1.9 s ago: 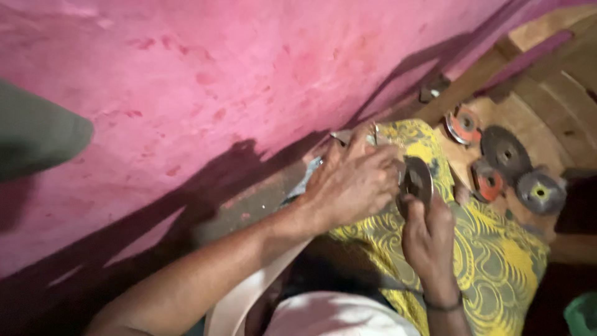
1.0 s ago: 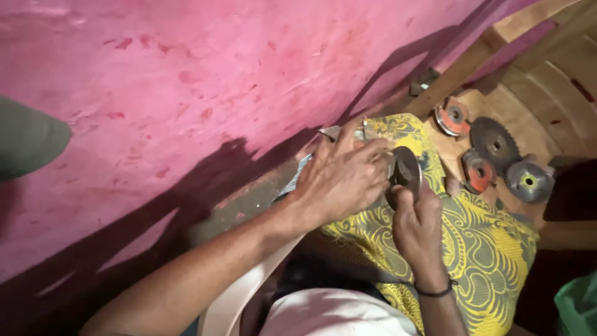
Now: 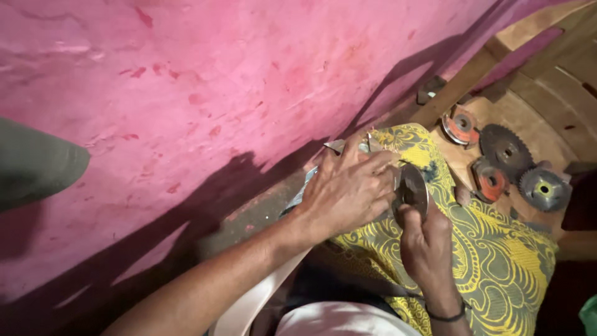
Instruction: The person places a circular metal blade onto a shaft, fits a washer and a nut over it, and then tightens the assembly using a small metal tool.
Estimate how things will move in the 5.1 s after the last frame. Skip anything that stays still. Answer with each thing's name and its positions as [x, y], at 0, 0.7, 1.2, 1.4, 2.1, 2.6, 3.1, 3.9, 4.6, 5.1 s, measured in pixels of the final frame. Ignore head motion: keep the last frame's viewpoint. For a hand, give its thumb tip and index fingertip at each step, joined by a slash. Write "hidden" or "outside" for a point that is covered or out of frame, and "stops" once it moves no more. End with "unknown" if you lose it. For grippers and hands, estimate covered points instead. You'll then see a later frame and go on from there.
orange and grey toothed cutter head: [361, 175] [356, 174] [351, 173] [362, 172] [375, 181] [380, 174] [373, 177] [358, 184] [355, 175] [356, 176]
round metal grinding disc: [410, 191] [404, 184] [398, 180] [427, 186] [403, 242] [407, 244] stops
left hand: [381, 198]/[384, 176] [388, 199]/[390, 174] [379, 202]/[374, 182] [399, 197]/[393, 168] [391, 201]/[393, 167] [391, 178]/[393, 153] [388, 183]/[379, 155] [389, 204]/[398, 155] [378, 179]/[377, 146] [364, 160]/[362, 147]
right hand: [410, 200]/[402, 176] [406, 204]/[397, 207] [399, 197]/[389, 194] [436, 192]/[421, 187] [421, 221]/[428, 213] [401, 190]/[398, 177] [380, 208]/[389, 189] [378, 182]/[365, 177] [378, 206]/[358, 195] [386, 210]/[364, 184]

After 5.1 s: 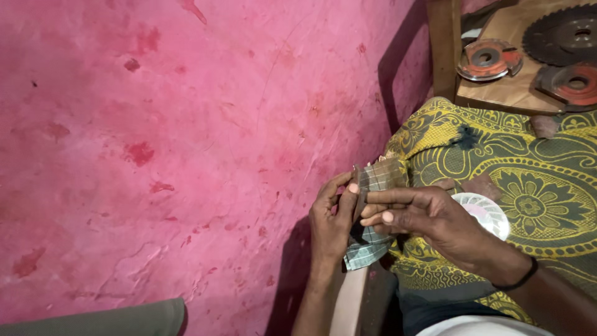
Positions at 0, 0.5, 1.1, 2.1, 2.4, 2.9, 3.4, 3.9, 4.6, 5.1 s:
orange and grey toothed cutter head: [354, 202] [360, 199] [360, 197] [362, 195] [361, 199] [363, 194] [363, 194] [361, 194] [367, 185] [360, 185]
round metal grinding disc: [474, 219] [474, 219] [474, 219] [474, 219] [462, 223] [463, 207] [466, 199] [506, 173] [497, 171] [480, 153]
left hand: [353, 186]/[353, 173] [357, 191]/[341, 168] [369, 205]/[330, 184] [405, 212]/[366, 162] [400, 216]/[365, 165] [408, 211]/[368, 160] [406, 212]/[370, 161] [409, 212]/[372, 163] [413, 202]/[364, 152] [406, 202]/[363, 156]
right hand: [389, 215]/[368, 202] [394, 196]/[384, 198] [402, 186]/[395, 186] [406, 175]/[398, 176] [432, 199]/[441, 180] [428, 236]/[424, 174] [447, 222]/[442, 179] [543, 142]/[507, 116] [495, 170]/[465, 151] [470, 153]/[467, 116]

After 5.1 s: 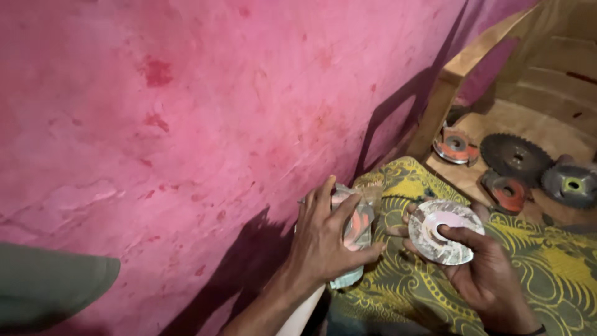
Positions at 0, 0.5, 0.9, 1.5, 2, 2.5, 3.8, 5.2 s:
round metal grinding disc: [445, 231] [396, 237] [402, 233] [394, 225] [439, 225] [422, 229] [396, 220] [397, 244]
left hand: [380, 250]/[355, 194] [381, 255]/[355, 196] [376, 249]/[344, 191] [375, 244]/[344, 186] [383, 250]/[361, 195] [388, 253]/[369, 196] [380, 261]/[370, 218] [379, 257]/[372, 207]
right hand: [444, 229]/[448, 198] [395, 234]/[393, 218] [404, 230]/[397, 214] [398, 219]/[388, 206] [442, 219]/[447, 197] [426, 231]/[416, 225] [391, 228]/[388, 207] [398, 267]/[399, 231]

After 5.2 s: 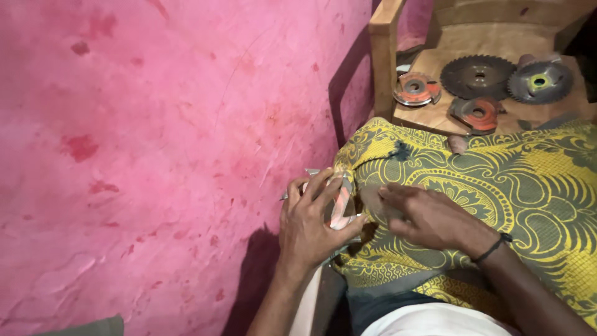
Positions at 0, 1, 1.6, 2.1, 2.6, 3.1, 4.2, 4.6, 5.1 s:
round metal grinding disc: [384, 202] [418, 160] [386, 171] [365, 177] [356, 177] stops
right hand: [391, 223]/[382, 189] [416, 169]/[411, 155] [379, 176]/[376, 171] [358, 182]/[358, 178] [353, 189]/[358, 187] [354, 191]/[358, 190] [356, 190]/[364, 195] [355, 189]/[352, 180] [356, 190]/[361, 193]

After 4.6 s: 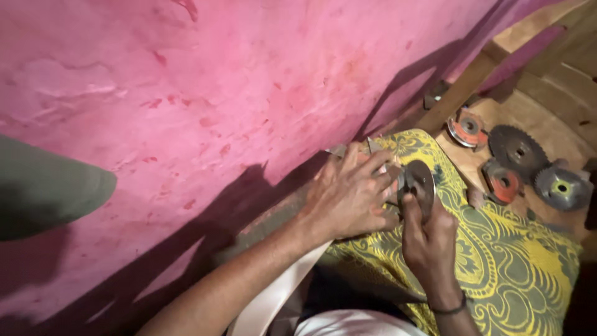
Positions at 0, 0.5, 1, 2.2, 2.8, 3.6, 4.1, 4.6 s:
right hand: [410, 191]/[406, 180] [408, 192]/[404, 197] [408, 195]/[405, 196] [408, 189]/[404, 185] [408, 192]/[401, 180] [405, 193]/[404, 201] [405, 196]/[400, 208] [407, 191]/[405, 181]

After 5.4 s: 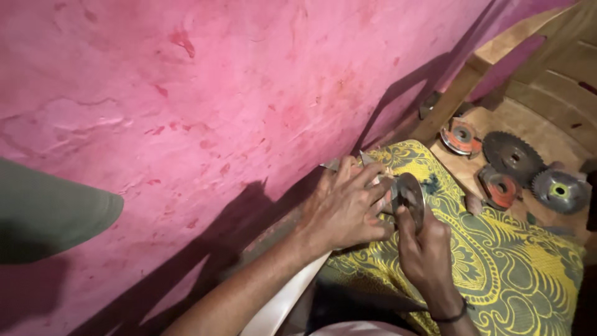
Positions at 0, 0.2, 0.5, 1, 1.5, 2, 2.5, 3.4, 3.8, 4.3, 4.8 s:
right hand: [401, 203]/[400, 198] [399, 206]/[402, 219] [399, 204]/[401, 214] [399, 206]/[401, 219] [400, 205]/[400, 192] [399, 199]/[401, 203] [398, 206]/[399, 216] [398, 208]/[399, 214] [399, 205]/[400, 201] stops

